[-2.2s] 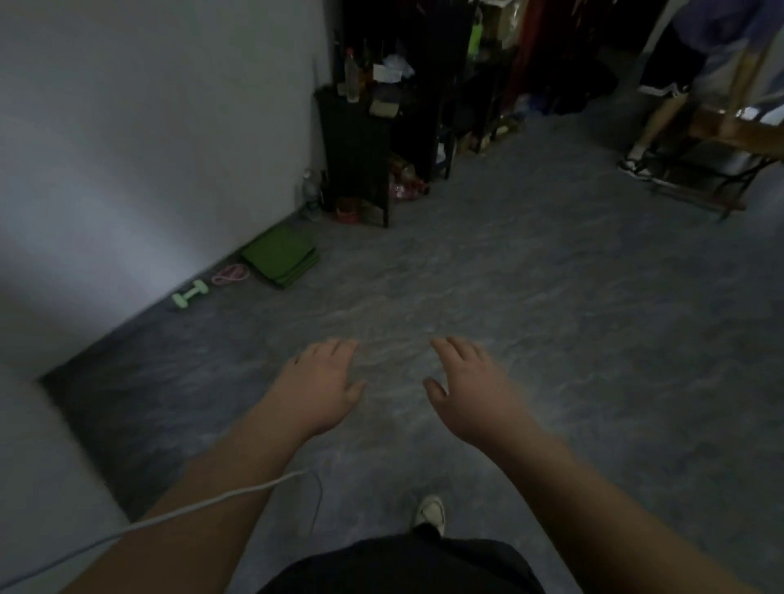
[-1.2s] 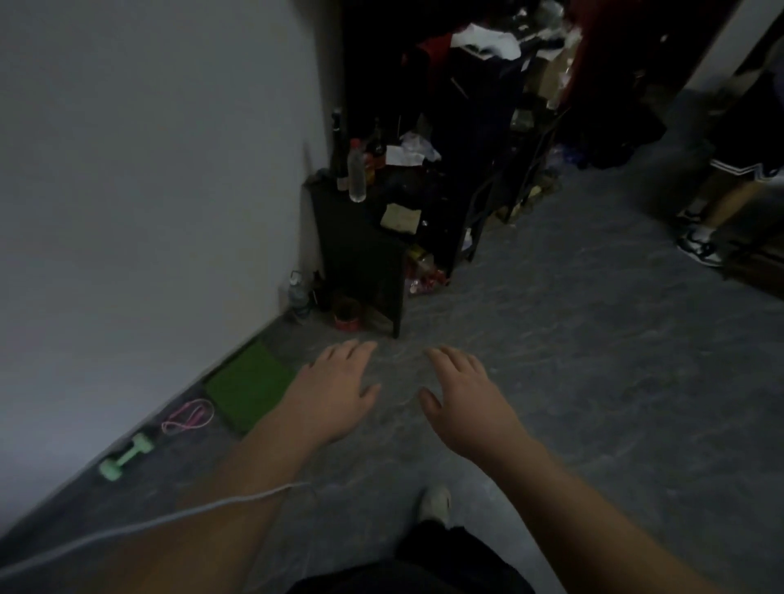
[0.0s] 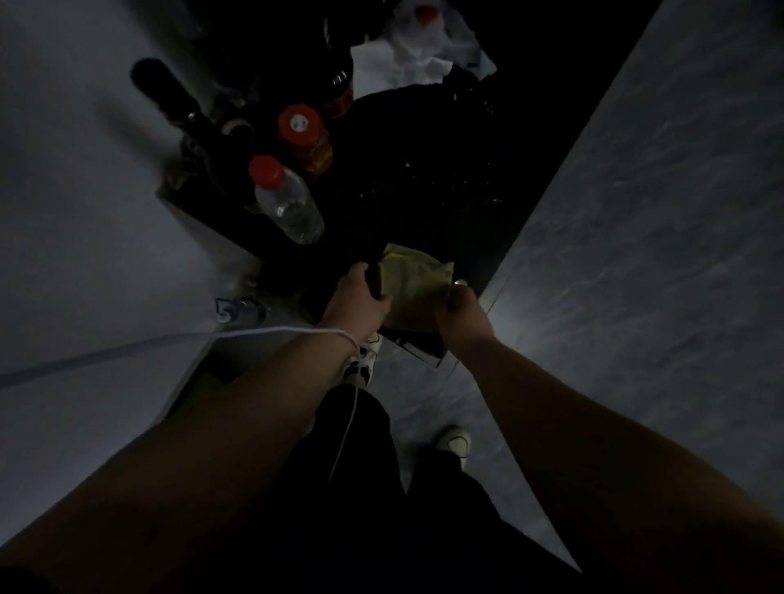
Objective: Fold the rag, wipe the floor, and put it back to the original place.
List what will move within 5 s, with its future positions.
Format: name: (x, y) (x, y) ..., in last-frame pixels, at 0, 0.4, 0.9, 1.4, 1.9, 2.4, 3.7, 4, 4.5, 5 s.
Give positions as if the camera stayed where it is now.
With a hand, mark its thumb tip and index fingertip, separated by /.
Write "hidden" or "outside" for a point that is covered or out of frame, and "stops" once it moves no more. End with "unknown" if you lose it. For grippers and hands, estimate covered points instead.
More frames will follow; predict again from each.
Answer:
olive-green rag with yellow trim: (414, 288) (429, 295) outside outside outside outside outside outside outside outside
left hand: (392, 294)/(365, 265) (423, 285)/(418, 280) outside outside outside outside outside outside outside outside
right hand: (436, 296)/(442, 293) (451, 288)/(461, 280) outside outside outside outside outside outside outside outside

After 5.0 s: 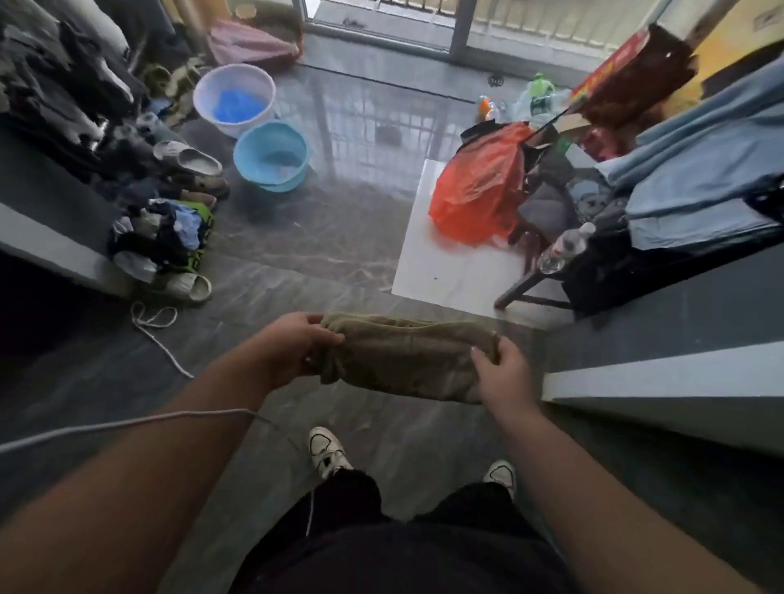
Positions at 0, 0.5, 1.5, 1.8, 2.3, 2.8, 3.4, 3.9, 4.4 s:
olive-green rag with yellow trim: (409, 359) (432, 305) (430, 361) (428, 360) (431, 362) (454, 338) (472, 313) (445, 343) (406, 385)
left hand: (342, 344)/(347, 332) (387, 274)/(389, 256) (412, 342)/(422, 339) (407, 348)/(414, 341) (427, 365)/(435, 351) (452, 341)/(461, 327) (470, 318)/(477, 304) (442, 348)/(448, 332) (400, 392)/(405, 375)
right hand: (473, 344)/(475, 341) (489, 318)/(491, 317) (453, 375)/(456, 372) (447, 380)/(453, 373) (429, 373)/(446, 365) (455, 347)/(470, 339) (474, 318)/(489, 310) (446, 351)/(462, 340) (408, 396)/(423, 381)

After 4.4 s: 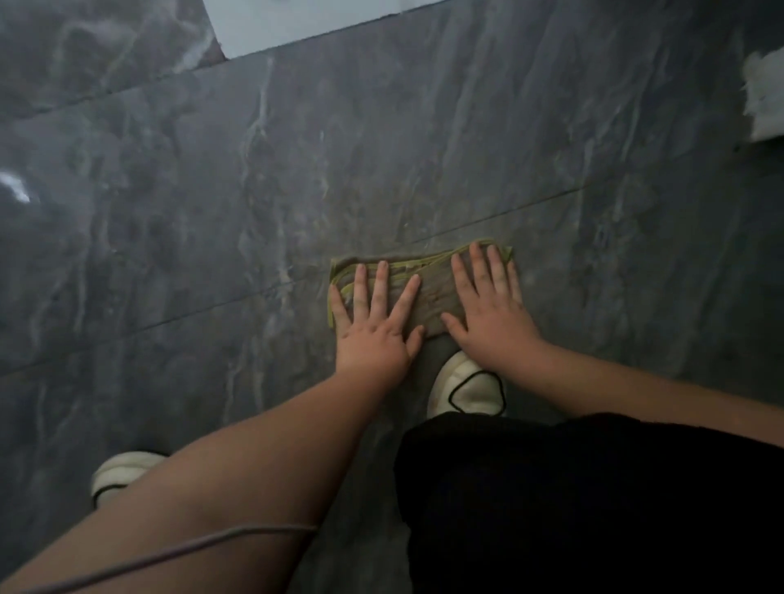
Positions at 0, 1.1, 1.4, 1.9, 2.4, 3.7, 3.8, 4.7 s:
olive-green rag with yellow trim: (425, 294) outside outside (315, 70) (287, 314) outside outside (144, 57)
left hand: (422, 322)/(411, 272) outside outside (315, 95)/(298, 34) (285, 340)/(266, 292) outside outside (150, 83)/(107, 24)
right hand: (443, 316)/(460, 258) outside outside (327, 101)/(359, 33) (304, 342)/(331, 284) outside outside (160, 77)/(164, 5)

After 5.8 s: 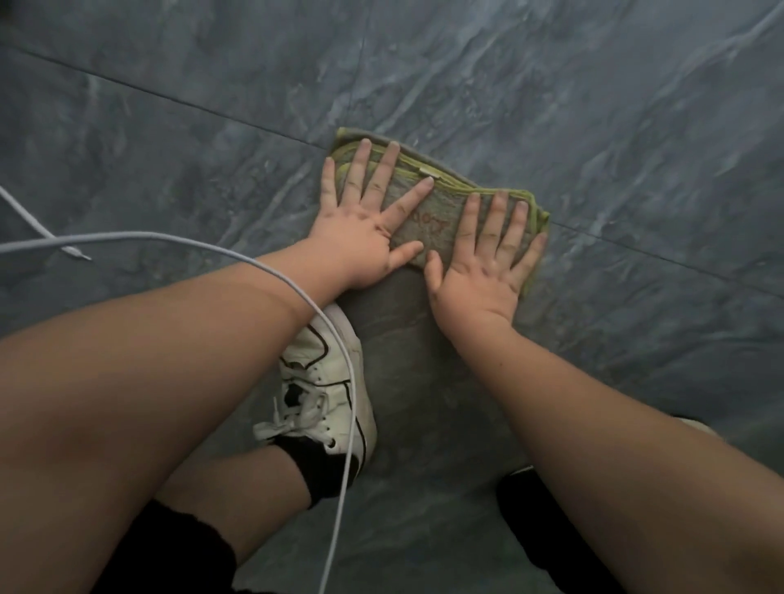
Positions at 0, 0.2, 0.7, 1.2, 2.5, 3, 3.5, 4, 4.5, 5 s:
olive-green rag with yellow trim: (435, 214) (434, 114) outside outside (285, 197) outside outside outside (167, 119) (353, 184)
left hand: (422, 241)/(425, 173) (421, 146)/(419, 61) outside outside (272, 226)/(258, 170) (248, 27)/outside outside outside (180, 153)/(132, 80) (335, 220)/(333, 147)
right hand: (433, 254)/(479, 198) (440, 150)/(482, 77) outside outside (310, 234)/(318, 176) (271, 22)/outside outside outside (192, 172)/(189, 94) (377, 233)/(392, 171)

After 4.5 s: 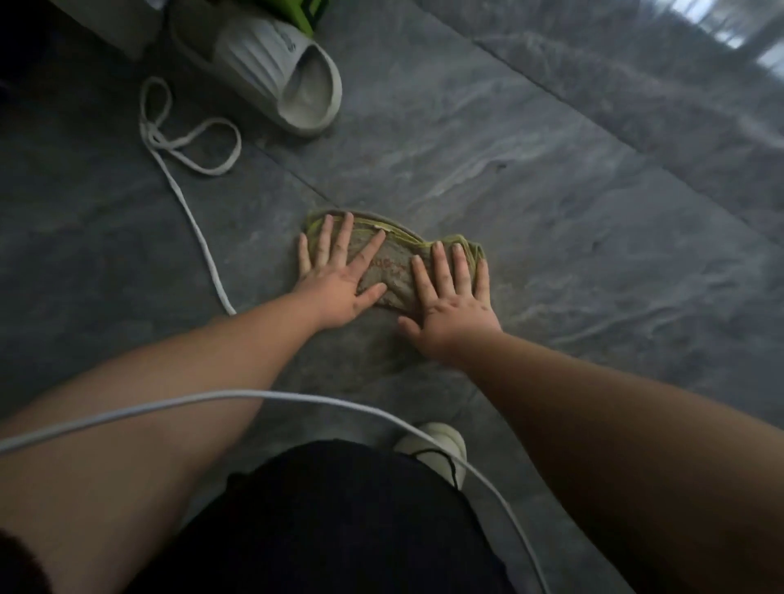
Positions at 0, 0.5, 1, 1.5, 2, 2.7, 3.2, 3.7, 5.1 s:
olive-green rag with yellow trim: (392, 263) (526, 369) outside outside (756, 295) (678, 355) (705, 412) (692, 401) (704, 407)
left hand: (383, 286)/(379, 228) (498, 390)/(523, 337) outside outside (732, 312)/(766, 255) (664, 381)/(672, 319) (681, 415)/(709, 372) (635, 349)/(652, 331) (652, 338)/(656, 321)
right hand: (399, 313)/(419, 253) (533, 416)/(561, 369) outside outside (751, 322)/outside (690, 392)/(735, 351) (717, 462)/(772, 428) outside outside

